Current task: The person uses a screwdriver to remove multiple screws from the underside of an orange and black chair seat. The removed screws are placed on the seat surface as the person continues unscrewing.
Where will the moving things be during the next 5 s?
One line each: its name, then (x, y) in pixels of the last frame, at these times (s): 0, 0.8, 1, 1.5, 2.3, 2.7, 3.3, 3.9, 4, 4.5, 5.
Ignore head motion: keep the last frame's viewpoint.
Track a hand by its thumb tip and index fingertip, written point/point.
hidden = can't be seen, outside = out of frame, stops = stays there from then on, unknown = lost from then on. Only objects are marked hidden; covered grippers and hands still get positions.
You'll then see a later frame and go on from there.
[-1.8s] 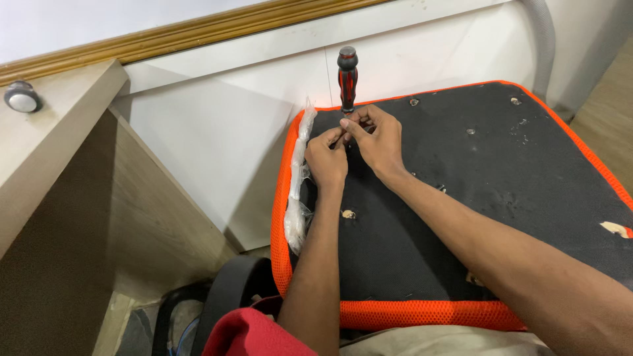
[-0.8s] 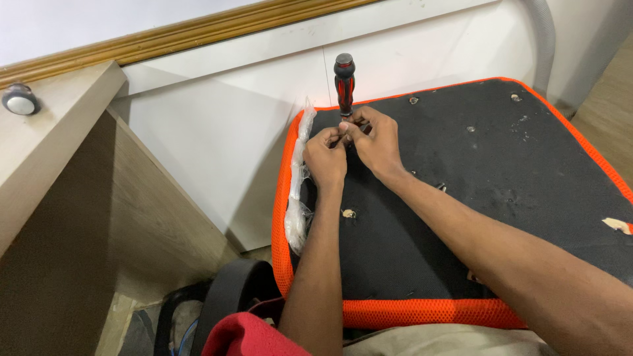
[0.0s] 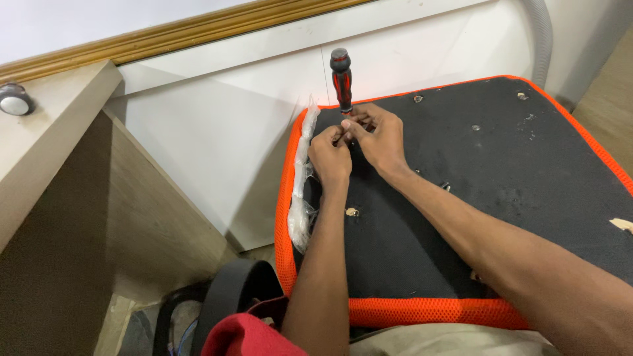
red and black screwdriver: (344, 93) (346, 94) (352, 93) (360, 99) (356, 94) (360, 94) (344, 95) (341, 95) (344, 94) (338, 97) (351, 90)

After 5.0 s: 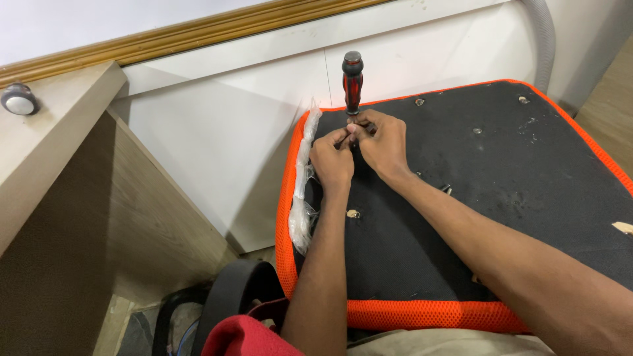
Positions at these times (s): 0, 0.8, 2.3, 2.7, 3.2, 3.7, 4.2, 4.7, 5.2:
red and black screwdriver: (353, 97) (353, 96) (362, 97) (362, 97) (364, 97) (358, 101) (357, 104) (365, 107) (360, 102)

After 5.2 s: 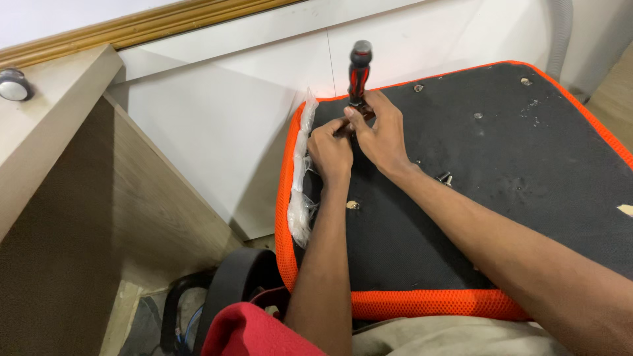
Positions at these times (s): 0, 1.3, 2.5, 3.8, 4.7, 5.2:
red and black screwdriver: (357, 86) (349, 90) (342, 89) (345, 92) (358, 84) (357, 85)
left hand: (347, 124)/(347, 117) (349, 124)/(345, 124) (344, 124)/(342, 120) (340, 124)/(340, 128) (349, 126)/(347, 116) (347, 126)/(347, 121)
right hand: (348, 109)/(353, 101) (345, 116)/(349, 112) stops

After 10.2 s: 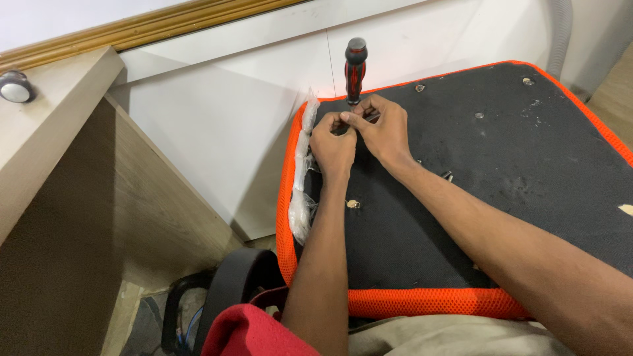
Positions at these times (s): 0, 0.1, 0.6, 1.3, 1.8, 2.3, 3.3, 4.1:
red and black screwdriver: (354, 85) (361, 82) (348, 79) (354, 81) (358, 82) (356, 83) (359, 82) (339, 82)
right hand: (345, 114)/(356, 116) (347, 111)/(359, 113) (348, 111)/(345, 105) (352, 112)/(347, 109) (349, 111)/(355, 113) (351, 111)/(349, 107) (349, 112)/(355, 114) (351, 112)/(349, 106)

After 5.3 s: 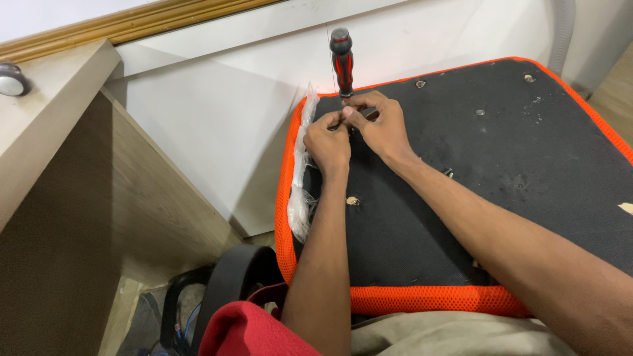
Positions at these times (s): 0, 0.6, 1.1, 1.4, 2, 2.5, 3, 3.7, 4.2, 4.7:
red and black screwdriver: (345, 77) (358, 76) (358, 81) (355, 81) (353, 82) (361, 78) (345, 77) (349, 78) (355, 78) (351, 73)

